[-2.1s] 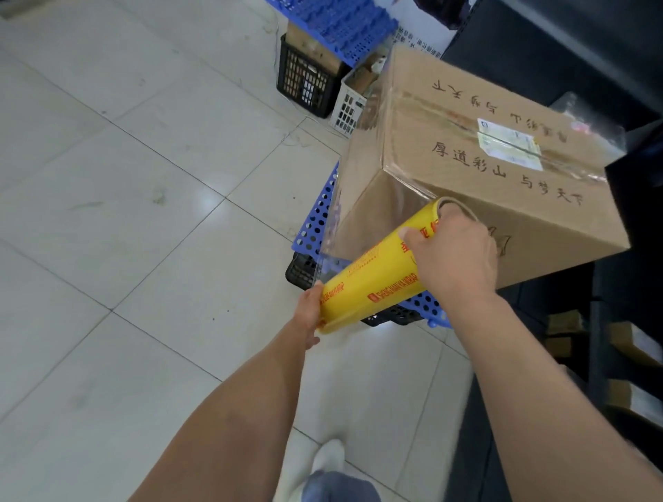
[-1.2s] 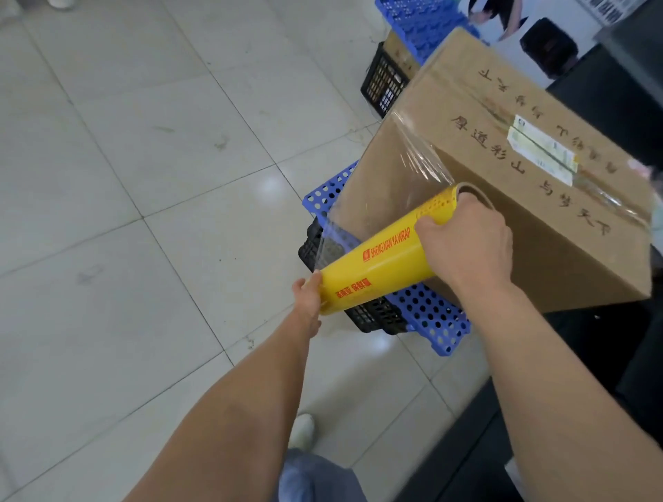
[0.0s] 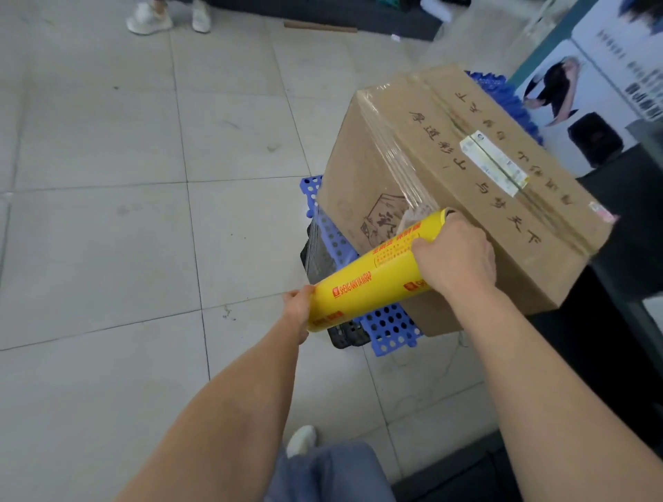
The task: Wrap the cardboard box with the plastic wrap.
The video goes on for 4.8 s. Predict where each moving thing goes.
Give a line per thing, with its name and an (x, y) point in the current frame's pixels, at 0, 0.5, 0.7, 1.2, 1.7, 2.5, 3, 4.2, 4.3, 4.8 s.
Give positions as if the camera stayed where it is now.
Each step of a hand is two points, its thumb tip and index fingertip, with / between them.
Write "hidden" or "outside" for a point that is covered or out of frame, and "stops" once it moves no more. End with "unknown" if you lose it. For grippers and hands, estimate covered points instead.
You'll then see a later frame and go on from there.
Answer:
yellow roll of plastic wrap: (377, 275) (396, 288) (403, 291) (410, 303) (430, 305) (471, 346) (473, 352) (545, 379) (546, 377) (555, 345)
left hand: (311, 286)/(303, 294) (327, 300)/(330, 305) (342, 311)/(340, 314) (346, 329)/(344, 329) (373, 344)/(360, 343) (409, 370)/(392, 378) (413, 373)/(403, 373) (481, 398)/(474, 386) (484, 392)/(470, 386) (498, 361)/(486, 361)
right hand: (423, 233)/(444, 226) (421, 235)/(446, 233) (434, 252)/(459, 235) (451, 266)/(467, 240) (477, 275)/(481, 242) (534, 348)/(539, 320) (529, 360)/(538, 338) (636, 408)/(625, 370) (641, 414)/(628, 372) (642, 365)/(630, 332)

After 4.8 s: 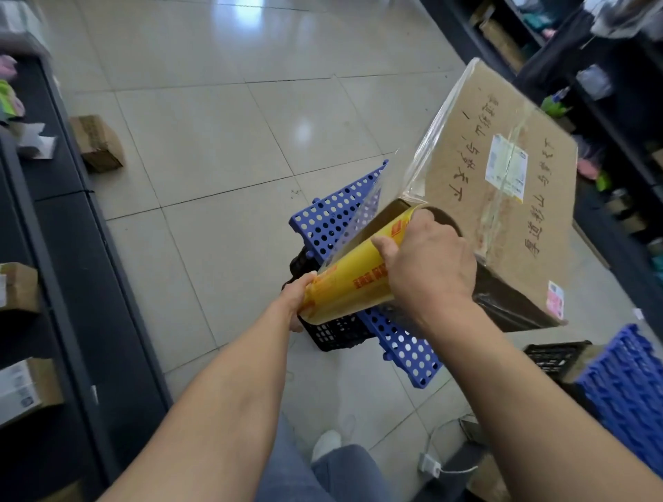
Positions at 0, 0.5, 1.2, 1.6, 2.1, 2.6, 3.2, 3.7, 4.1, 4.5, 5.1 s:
yellow roll of plastic wrap: (363, 272) (391, 308) (416, 343) (427, 372) (436, 382) (487, 391) (515, 383) (510, 367) (526, 344) (525, 341) (534, 307)
left hand: (324, 274)/(318, 289) (331, 308)/(334, 319) (354, 345)/(333, 353) (366, 361)/(342, 370) (365, 366)/(335, 367) (406, 387)/(389, 396) (436, 397)/(424, 395) (430, 379)/(413, 383) (456, 379)/(449, 372) (465, 379)/(448, 381) (480, 346)/(466, 342)
right hand: (376, 225)/(409, 227) (418, 283)/(449, 283) (459, 323)/(485, 304) (482, 355)/(510, 333) (521, 387)/(543, 368) (572, 394)/(574, 375) (587, 366)/(590, 342) (600, 357)/(590, 338) (592, 340)/(605, 322) (597, 338)/(592, 311) (612, 322)/(608, 289)

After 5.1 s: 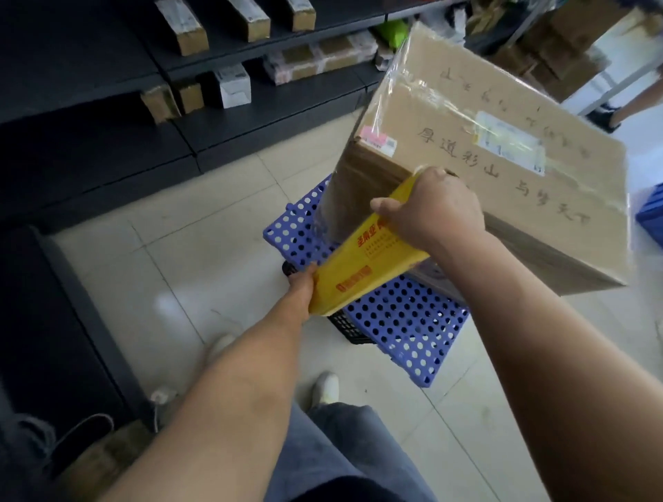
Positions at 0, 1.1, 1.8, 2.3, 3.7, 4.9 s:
yellow roll of plastic wrap: (373, 253) (411, 298) (471, 331) (509, 362) (589, 366) (600, 306)
left hand: (315, 262)/(317, 274) (340, 307)/(348, 314) (393, 347)/(381, 354) (423, 382)/(437, 384) (509, 395)/(495, 395) (537, 348)/(516, 354)
right hand: (376, 196)/(416, 200) (458, 262)/(483, 245) (541, 300)/(554, 270) (600, 340)/(604, 304) outside outside

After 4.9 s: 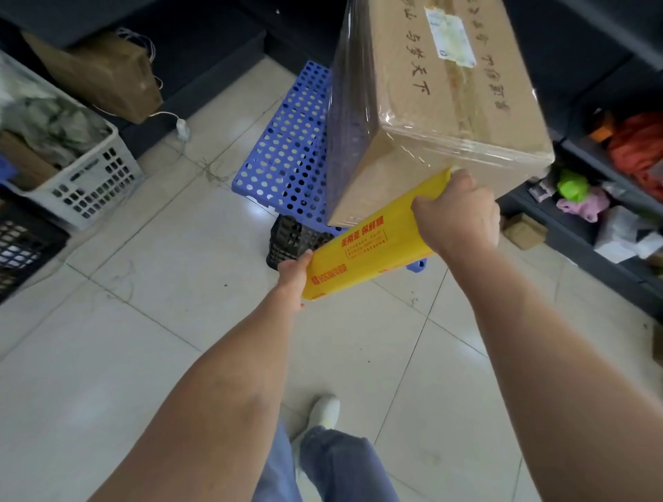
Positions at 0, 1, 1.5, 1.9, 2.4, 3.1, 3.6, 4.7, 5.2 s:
yellow roll of plastic wrap: (377, 240) (438, 263) (470, 265) (497, 269) (514, 258) (546, 227) (541, 203) (538, 161) (537, 144)
left hand: (308, 250)/(297, 263) (364, 286)/(352, 299) (401, 296)/(389, 305) (427, 306)/(410, 319) (446, 301)/(431, 306) (486, 283)/(473, 283) (494, 262)/(482, 265) (510, 210)/(496, 228) (519, 198)/(504, 212)
right hand: (429, 193)/(449, 189) (495, 221)/(507, 200) (529, 225)/(551, 223) (564, 226)/(572, 217) (573, 216)/(589, 208) (612, 185)/(598, 155) (592, 158)/(592, 145) (583, 118)/(571, 101) (585, 102)/(575, 85)

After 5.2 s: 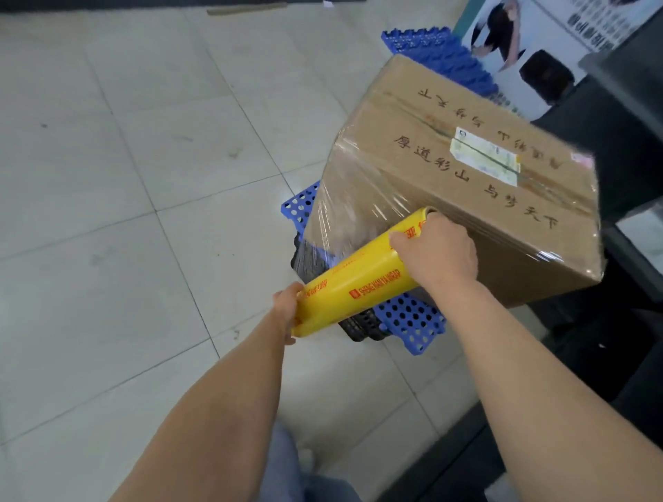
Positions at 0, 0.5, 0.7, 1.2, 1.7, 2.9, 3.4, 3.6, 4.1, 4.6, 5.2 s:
yellow roll of plastic wrap: (363, 277) (391, 282) (397, 283) (415, 287) (416, 288) (466, 305) (481, 312) (481, 314) (496, 323) (513, 328) (523, 333)
left hand: (303, 284)/(293, 294) (334, 285)/(320, 303) (334, 302)/(322, 318) (362, 320)/(353, 335) (372, 329)/(366, 337) (421, 345)/(416, 343) (425, 344)/(429, 346) (433, 345)/(428, 346) (446, 360)/(444, 359) (451, 355)/(461, 356) (457, 348)/(465, 349)
right hand: (394, 227)/(421, 236) (414, 225)/(435, 222) (416, 242)/(431, 229) (441, 257)/(452, 220) (447, 264)/(446, 226) (522, 283)/(515, 251) (531, 305)/(525, 264) (542, 305)/(535, 278) (563, 313)/(552, 286) (587, 320)/(577, 300) (595, 340)/(584, 311)

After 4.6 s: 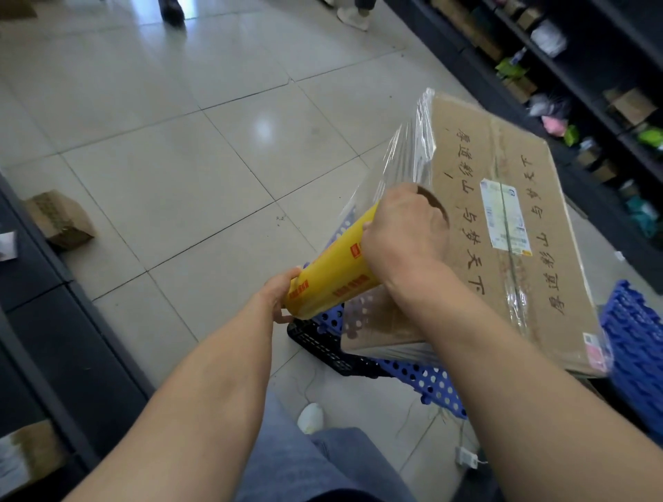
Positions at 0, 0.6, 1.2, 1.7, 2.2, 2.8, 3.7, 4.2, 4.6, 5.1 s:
yellow roll of plastic wrap: (348, 263) (346, 282) (327, 289) (340, 333) (346, 351) (335, 388) (420, 425) (459, 443) (496, 461) (527, 474)
left hand: (304, 268)/(305, 283) (312, 277)/(313, 290) (300, 285)/(293, 299) (304, 329)/(304, 337) (307, 344)/(310, 356) (301, 365)/(305, 381) (356, 401)/(343, 407) (394, 431)/(383, 436) (424, 452)/(418, 451) (459, 457)/(452, 467)
right hand: (379, 213)/(396, 199) (361, 220)/(388, 231) (338, 256)/(362, 235) (359, 309)/(381, 282) (370, 327)/(381, 302) (350, 394)/(369, 364) (459, 450)/(489, 423) (525, 464)/(535, 436) (572, 485)/(583, 477) (583, 471)/(617, 467)

